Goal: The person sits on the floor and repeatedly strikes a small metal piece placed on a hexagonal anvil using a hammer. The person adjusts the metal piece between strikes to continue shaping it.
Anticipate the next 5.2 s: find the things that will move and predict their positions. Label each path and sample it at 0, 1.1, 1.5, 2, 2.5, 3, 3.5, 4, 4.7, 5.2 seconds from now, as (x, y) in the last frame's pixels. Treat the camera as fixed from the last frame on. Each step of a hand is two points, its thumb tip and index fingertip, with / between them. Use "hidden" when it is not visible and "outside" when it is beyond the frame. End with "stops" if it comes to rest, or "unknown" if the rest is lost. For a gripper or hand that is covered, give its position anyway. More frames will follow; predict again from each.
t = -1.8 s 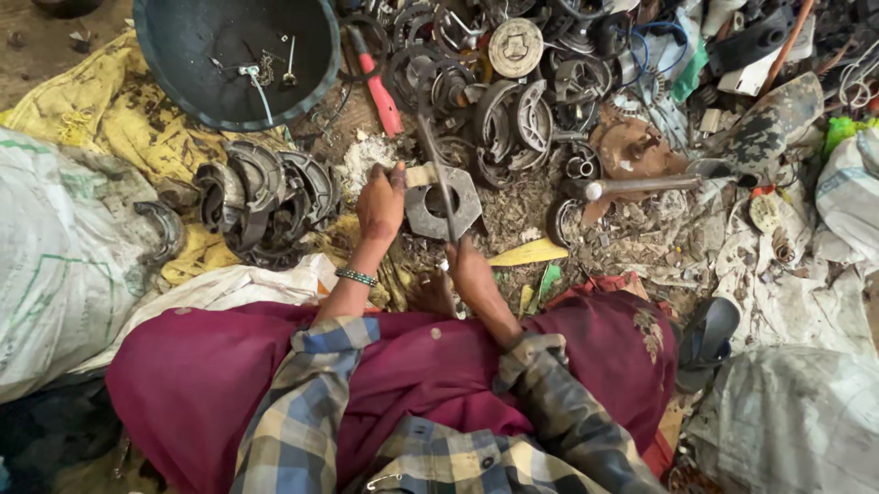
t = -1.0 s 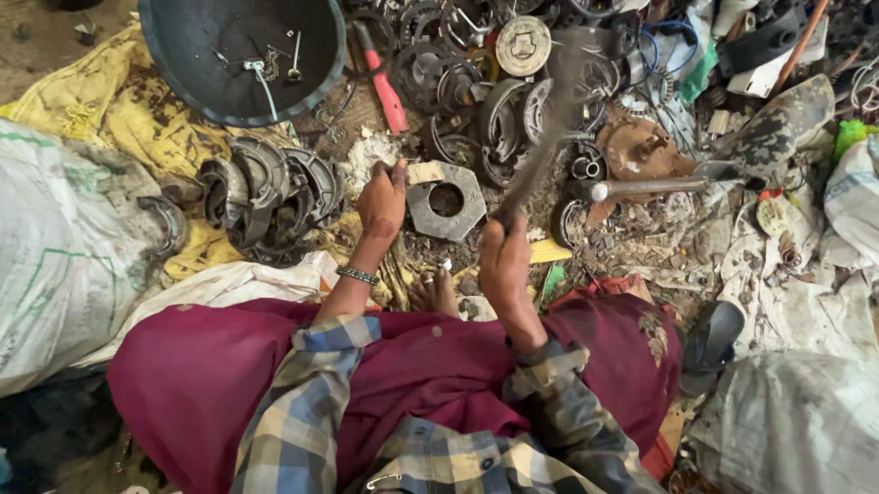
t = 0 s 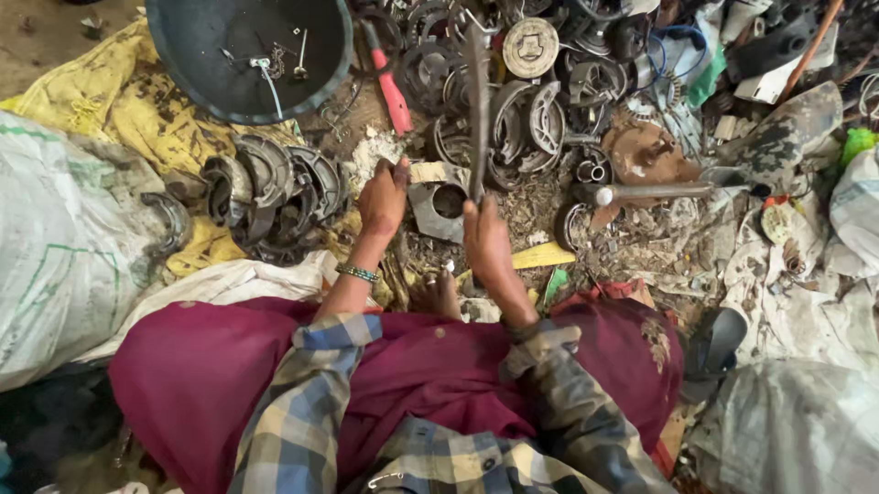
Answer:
curved metal blade tool: (479, 113) (504, 172) (485, 207) (528, 199) (474, 199) (480, 203) (487, 200) (503, 200) (582, 180) (589, 184)
brake shoe with tan lining: (424, 172) (422, 193) (412, 197) (446, 218) (447, 210) (451, 212) (456, 213) stops
left hand: (405, 165)/(395, 180) (421, 202)/(415, 198) (389, 189)/(387, 206) (425, 211)/(426, 208) (424, 199)/(415, 197) (449, 225)/(440, 199) (454, 232)/(440, 207) stops
right hand: (471, 216)/(478, 219) (493, 262)/(499, 265) (485, 269)/(492, 277) (508, 269)/(510, 274) (485, 274)/(499, 273) (486, 269)/(496, 269) (493, 264)/(505, 263) (501, 258)/(516, 252) (530, 254)/(535, 250) (534, 256)/(536, 252)

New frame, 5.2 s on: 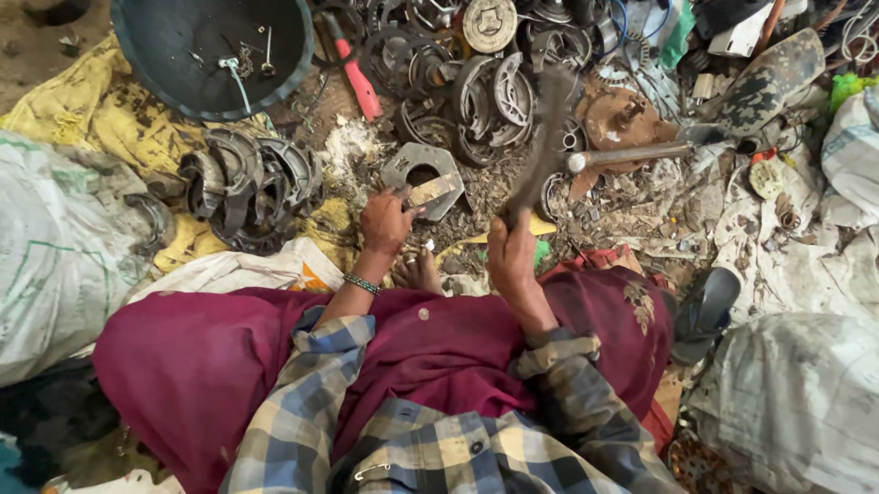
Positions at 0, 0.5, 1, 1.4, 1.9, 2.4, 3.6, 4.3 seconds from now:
curved metal blade tool: (544, 148) (580, 163) (538, 153) (494, 139) (485, 147) (474, 147) (537, 139) (564, 135)
right hand: (497, 225)/(501, 222) (504, 233)/(504, 230) (496, 231)/(498, 230) (485, 231)/(495, 227) (481, 232)/(493, 232) (478, 227)/(490, 228) (497, 219)/(497, 218) (511, 230)/(514, 226)

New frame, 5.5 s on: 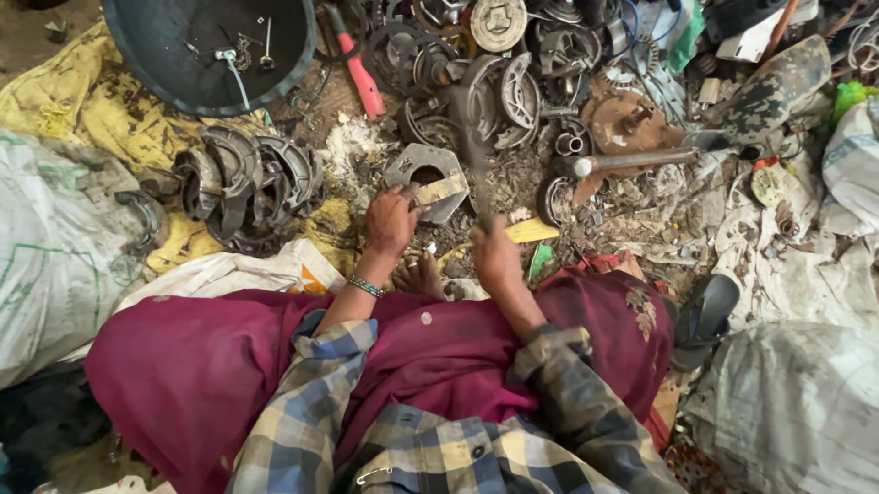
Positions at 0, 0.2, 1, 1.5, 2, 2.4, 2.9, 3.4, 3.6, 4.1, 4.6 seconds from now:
curved metal blade tool: (474, 155) (466, 146) (551, 198) (581, 164) (584, 168) (480, 145) (479, 143) (503, 147) (502, 178) (473, 169) (467, 172)
right hand: (475, 232)/(484, 230) (479, 229)/(490, 225) (496, 231)/(499, 224) (511, 218)/(512, 218) (509, 220)/(507, 218) (485, 227)/(495, 228) (483, 231)/(492, 232) (493, 231)/(499, 230) (488, 232)/(496, 228) (481, 232)/(492, 231) (477, 235)/(486, 240)

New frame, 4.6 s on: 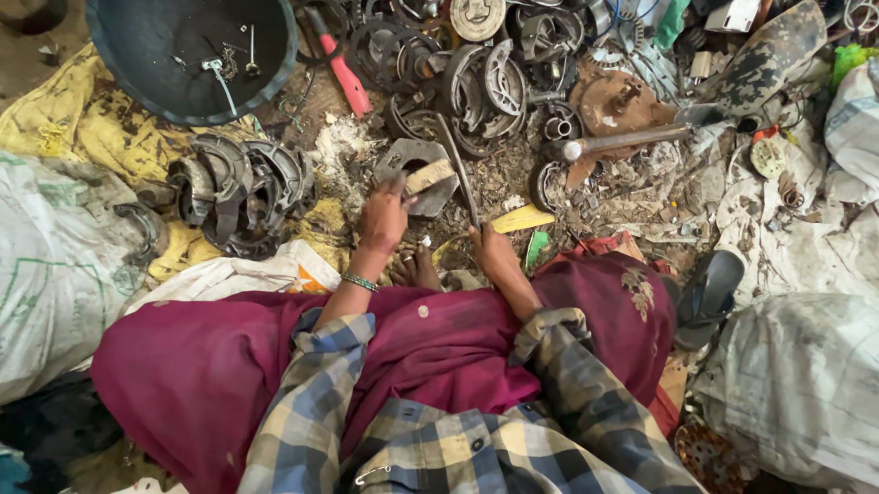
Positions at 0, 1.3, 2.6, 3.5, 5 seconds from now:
curved metal blade tool: (457, 167) (454, 177) (446, 169) (442, 191) (404, 175)
brake shoe with tan lining: (426, 177) (372, 161) (382, 170) stops
left hand: (409, 201)/(405, 174) (347, 154)/(355, 171) (359, 159)/(361, 181) stops
right hand: (471, 229)/(482, 233) (468, 239)/(481, 235) (441, 239)/(451, 233) (440, 244)/(451, 241) (435, 245)/(450, 242)

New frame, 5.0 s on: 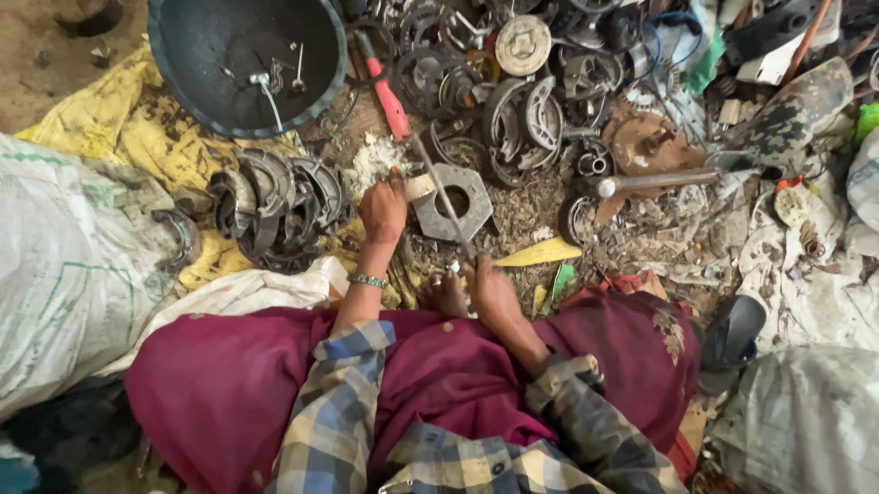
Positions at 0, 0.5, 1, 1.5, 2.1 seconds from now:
curved metal blade tool: (441, 192) (440, 182) (462, 180) (488, 178) (443, 194)

